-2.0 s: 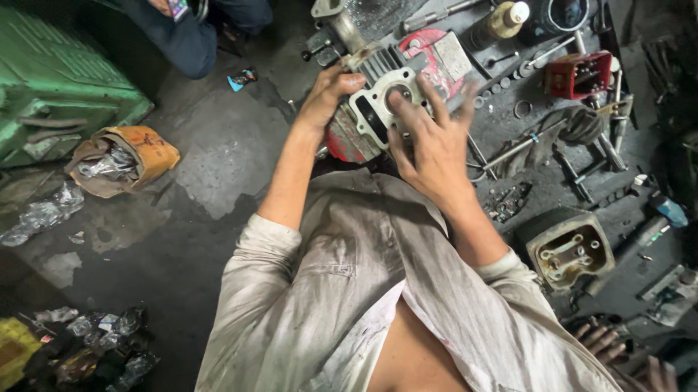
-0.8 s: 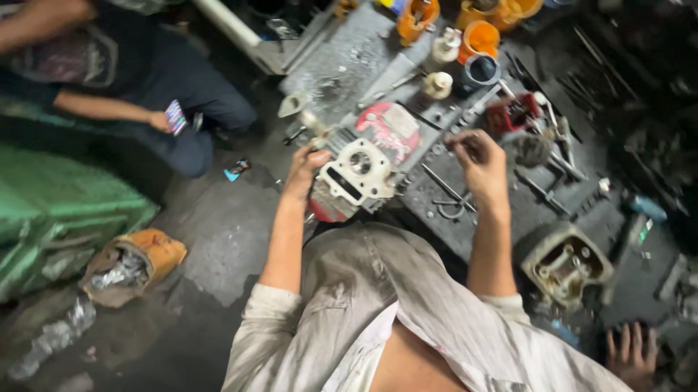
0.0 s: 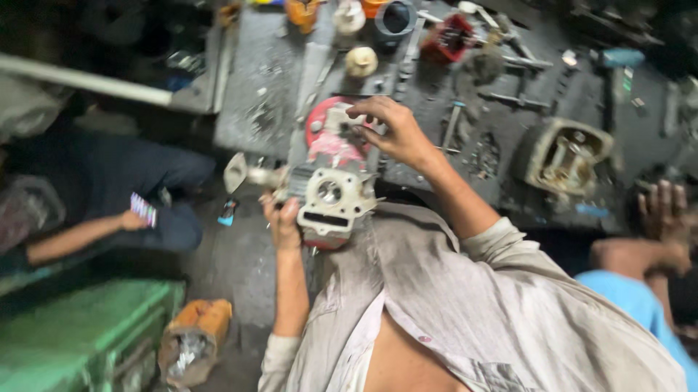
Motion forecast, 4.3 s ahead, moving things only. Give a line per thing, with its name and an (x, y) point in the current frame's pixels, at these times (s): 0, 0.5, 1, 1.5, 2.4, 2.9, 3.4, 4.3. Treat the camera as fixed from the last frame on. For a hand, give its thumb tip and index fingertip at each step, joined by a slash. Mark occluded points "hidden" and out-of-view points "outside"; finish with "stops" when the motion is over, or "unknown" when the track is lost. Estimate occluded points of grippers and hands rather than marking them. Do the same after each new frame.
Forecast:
T-handle valve seat cutter with blue collar: (450, 128) (451, 130) (476, 87) (305, 240) (423, 199) (408, 192) (420, 245) (429, 267)
dirty grey rag: (478, 74) (478, 74) (478, 74) (477, 58) (480, 80) (425, 168) (407, 231) (429, 256)
left hand: (293, 202)/(278, 175) (265, 202)/(263, 176) (361, 213)/(331, 189) (307, 236)/(300, 203) (418, 204)/(420, 183) (411, 192)/(409, 188) (416, 244)/(420, 233) (412, 241)/(413, 246)
right hand: (362, 130)/(358, 114) (441, 144)/(454, 136) (464, 104)/(481, 92) (432, 91)/(456, 39) (482, 64)/(487, 55) (435, 192)/(443, 174) (403, 251)/(408, 239) (465, 289)/(467, 265)

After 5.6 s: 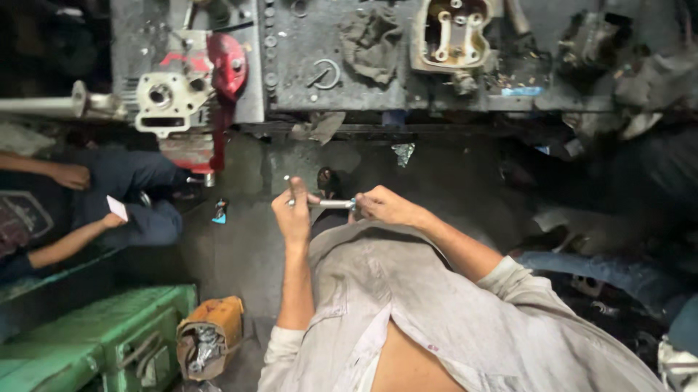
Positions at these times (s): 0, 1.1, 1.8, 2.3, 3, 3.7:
T-handle valve seat cutter with blue collar: (333, 204) (303, 171) (357, 157) (361, 162) (360, 144) (373, 152)
left hand: (296, 180)/(314, 200) (269, 143)/(285, 166) (354, 117)/(347, 137) (360, 122)/(353, 143) (347, 106)/(342, 131) (359, 114)/(349, 137)
right hand: (355, 211)/(348, 207) (324, 179)/(319, 179) (364, 186)/(374, 177) (366, 189)/(378, 173) (415, 174)/(413, 164) (396, 175)/(403, 165)

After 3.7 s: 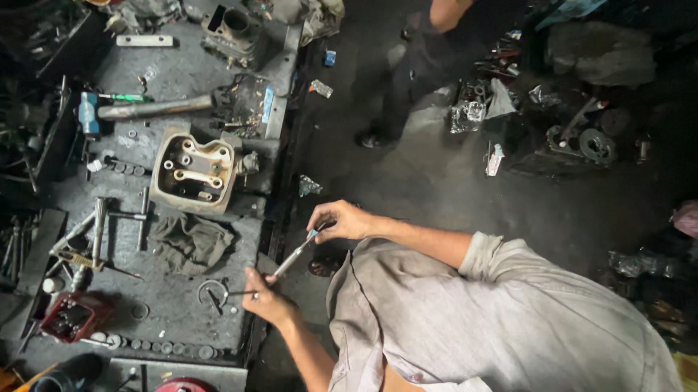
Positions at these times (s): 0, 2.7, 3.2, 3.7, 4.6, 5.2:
T-handle valve seat cutter with blue collar: (290, 260) (295, 313) (287, 321) (292, 317) (295, 310) (273, 315)
left hand: (248, 271)/(271, 280) (295, 307)/(289, 316) (286, 315)/(284, 325) (287, 336)/(291, 329) (287, 340)/(292, 329) (267, 321)/(267, 319)

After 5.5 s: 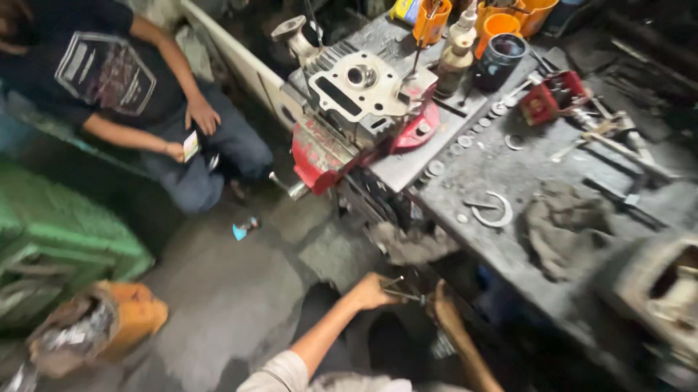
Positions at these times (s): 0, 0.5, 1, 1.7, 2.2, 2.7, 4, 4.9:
T-handle valve seat cutter with blue collar: (404, 295) (369, 329) (281, 246) (289, 176) (412, 205) (452, 238) (339, 205) (432, 131)
left hand: (406, 298)/(402, 289) (371, 345)/(364, 326) (279, 259)/(276, 245) (284, 169)/(285, 151) (419, 207)/(420, 181) (467, 235)/(460, 212) (334, 203)/(327, 181) (332, 127)/(334, 119)
right hand: (427, 272)/(417, 292) (428, 284)/(411, 285) (315, 206)/(310, 236) (345, 192)/(353, 212) (450, 230)/(447, 231) (489, 256)/(482, 258) (397, 214)/(393, 185) (433, 146)/(419, 115)

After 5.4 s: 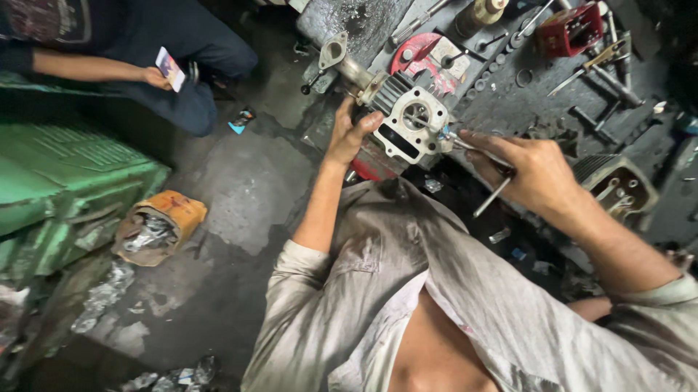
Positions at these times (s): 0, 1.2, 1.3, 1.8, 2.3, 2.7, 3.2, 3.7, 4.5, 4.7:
T-handle valve seat cutter with blue collar: (478, 152) (450, 136) (458, 138) (445, 128) (447, 135) (466, 124) (441, 129) (436, 137) (444, 131) (437, 128)
left hand: (377, 115)/(374, 88) (393, 126)/(387, 102) (393, 125)/(385, 99) (450, 156)/(429, 145) (409, 203)/(374, 171) (558, 54)/(549, 42) (417, 154)/(405, 152) (405, 166)/(405, 170) (457, 157)/(443, 163) (405, 190)/(400, 198)
right hand: (471, 161)/(461, 132) (456, 147)/(436, 118) (455, 136)/(442, 112) (522, 134)/(496, 92) (477, 152)/(480, 125) (461, 110)/(430, 128) (527, 121)/(530, 94) (477, 136)/(486, 125) (551, 38)/(545, 28) (472, 146)/(456, 111)

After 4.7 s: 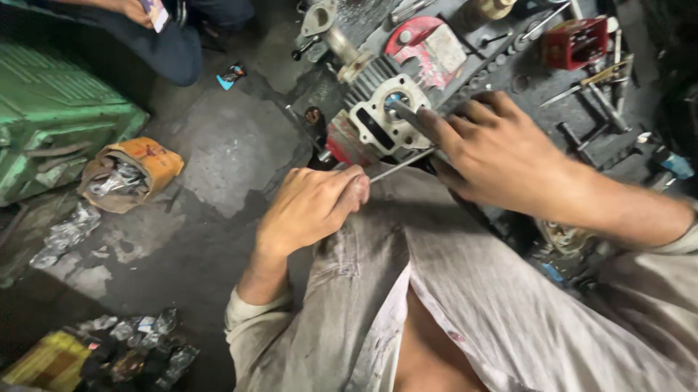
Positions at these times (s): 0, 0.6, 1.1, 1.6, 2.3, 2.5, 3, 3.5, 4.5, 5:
T-handle valve seat cutter with blue collar: (414, 122) (444, 130) (424, 129) (413, 137) (443, 147) (414, 125) (433, 140) (423, 129) (435, 133) (437, 124)
left hand: (370, 182)/(366, 188) (522, 67)/(511, 6) (447, 157)/(418, 150) (374, 190)/(356, 117) (467, 157)/(415, 149) (374, 190)/(365, 171) (544, 62)/(516, 63) (445, 174)/(422, 156) (510, 90)/(458, 89) (384, 184)/(369, 127)
right hand: (447, 148)/(437, 108) (448, 139)/(445, 137) (518, 144)/(531, 89) (429, 172)/(438, 140) (520, 131)/(564, 82) (430, 162)/(430, 119) (431, 132)/(416, 142) (501, 152)/(506, 101) (515, 120)/(521, 83) (452, 150)/(451, 109)

